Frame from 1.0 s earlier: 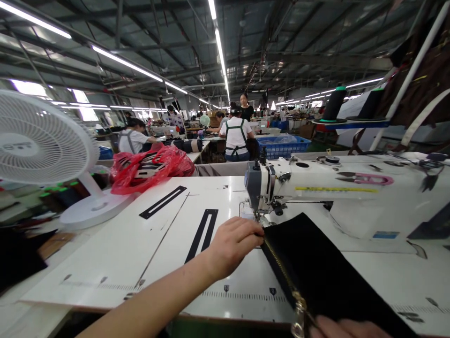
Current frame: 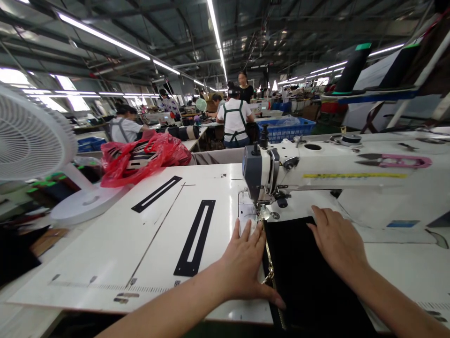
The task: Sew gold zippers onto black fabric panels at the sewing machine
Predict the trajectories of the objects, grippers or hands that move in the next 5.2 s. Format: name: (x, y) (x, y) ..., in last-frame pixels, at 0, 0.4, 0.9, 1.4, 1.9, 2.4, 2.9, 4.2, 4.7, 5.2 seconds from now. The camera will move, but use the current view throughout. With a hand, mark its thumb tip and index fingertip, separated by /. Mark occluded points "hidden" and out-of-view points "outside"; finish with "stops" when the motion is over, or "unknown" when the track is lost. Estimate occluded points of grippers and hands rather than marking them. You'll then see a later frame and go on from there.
black fabric panel with gold zipper: (306, 280) (305, 272) (300, 266) (297, 253) (304, 265) (300, 266) (299, 256) (298, 249) (294, 241) (290, 236)
black slotted zipper trim strip: (196, 237) (196, 237) (196, 237) (204, 261) (226, 275) (263, 271) (276, 254) (271, 249) (268, 239) (265, 230)
right hand: (307, 223)/(308, 214) (277, 261)/(268, 236) (278, 253)/(268, 233) (277, 252)/(269, 228) (279, 248)/(271, 226) (279, 252)/(268, 231) (278, 251)/(263, 228) (282, 252)/(268, 229) (279, 239)/(264, 220) (279, 237)/(266, 215)

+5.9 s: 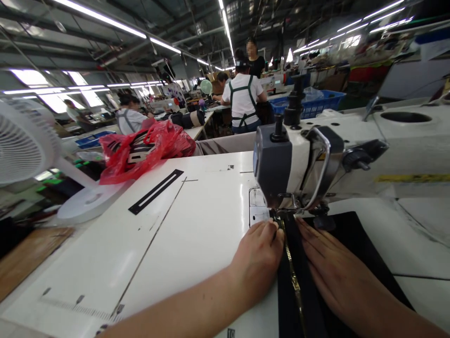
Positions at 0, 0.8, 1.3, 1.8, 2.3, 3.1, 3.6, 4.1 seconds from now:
black fabric panel with gold zipper: (334, 274) (345, 266) (340, 253) (336, 232) (336, 226) (323, 244) (325, 244) (332, 238)
black slotted zipper trim strip: (294, 277) (294, 271) (293, 261) (290, 242) (290, 235) (292, 243) stops
left hand: (280, 243)/(285, 238) (281, 264)/(289, 255) (282, 247)/(286, 245) (279, 232)/(282, 234) (273, 238)/(284, 229) (279, 244)/(286, 239) (277, 247)/(285, 238) (282, 254)/(285, 249)
right hand: (306, 259)/(288, 231) (319, 284)/(290, 249) (312, 266)/(290, 235) (301, 245)/(280, 219) (300, 241)/(283, 229) (297, 223)/(298, 234) (296, 215)/(296, 224) (317, 266)/(291, 252)

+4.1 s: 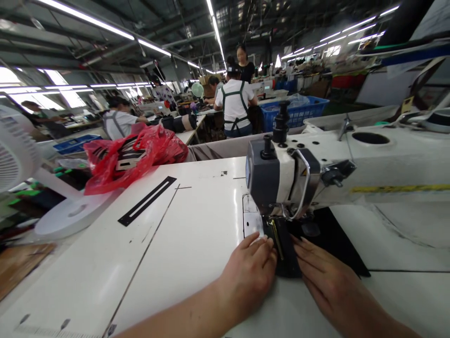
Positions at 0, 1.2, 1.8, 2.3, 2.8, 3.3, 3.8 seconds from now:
black fabric panel with gold zipper: (320, 239) (311, 224) (304, 222) stops
black slotted zipper trim strip: (283, 244) (279, 228) stops
left hand: (275, 258)/(278, 252) (273, 239)/(275, 241) (269, 235)/(271, 236) stops
right hand: (307, 267)/(284, 255) (297, 236)/(280, 236) (295, 230)/(282, 231) (294, 227)/(282, 228) stops

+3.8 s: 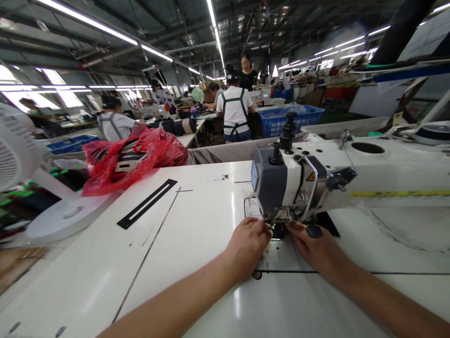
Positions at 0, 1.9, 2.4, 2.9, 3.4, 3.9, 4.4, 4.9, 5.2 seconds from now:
black fabric panel with gold zipper: (302, 225) (326, 264) (341, 282) (333, 279) (328, 273) (323, 267) (320, 263) (325, 263) (325, 263)
black slotted zipper trim strip: (278, 230) (326, 255) (317, 238) (304, 232) (320, 231) (319, 225) stops
left hand: (270, 236)/(272, 236) (283, 325)/(294, 315) (345, 320)/(343, 279) (268, 247)/(272, 238) (274, 240)/(274, 240) (272, 236)/(274, 236) stops

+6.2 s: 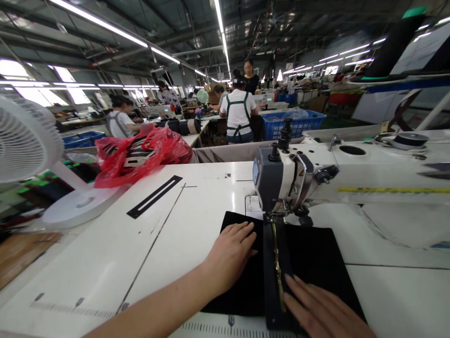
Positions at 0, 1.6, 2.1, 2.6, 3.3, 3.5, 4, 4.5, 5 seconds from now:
black fabric panel with gold zipper: (288, 268) (327, 270) (309, 271) (311, 270) (315, 273) (317, 272) (313, 267) (312, 265) (312, 263)
black slotted zipper trim strip: (278, 272) (294, 244) (272, 269) (278, 270) (283, 268) (284, 268) (285, 270) (284, 269) (284, 267)
left hand: (257, 250)/(262, 237) (271, 229)/(267, 234) (265, 243)/(267, 252) (270, 246)/(274, 252) (267, 246)/(268, 247) (267, 244)/(269, 247) (273, 244)/(279, 238) (275, 245)/(278, 241) (272, 242)/(278, 234)

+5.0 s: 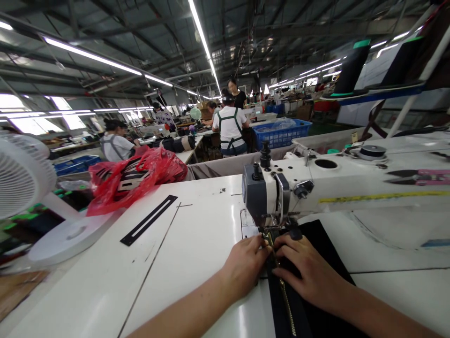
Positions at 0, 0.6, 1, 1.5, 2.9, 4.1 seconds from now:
black fabric panel with gold zipper: (309, 277) (314, 278) (310, 266) (308, 252) (296, 239) (299, 244)
black slotted zipper trim strip: (283, 284) (283, 288) (281, 276) (278, 261) (273, 245) (271, 241)
left hand: (269, 258)/(274, 249) (274, 285)/(279, 274) (274, 272)/(276, 265) (270, 254)/(273, 251) (260, 270)/(271, 254) (270, 251)/(271, 253)
right hand: (277, 266)/(277, 260) (290, 294)/(279, 264) (287, 280)/(277, 254) (282, 254)/(270, 238) (287, 256)/(277, 260) (288, 255)/(271, 249)

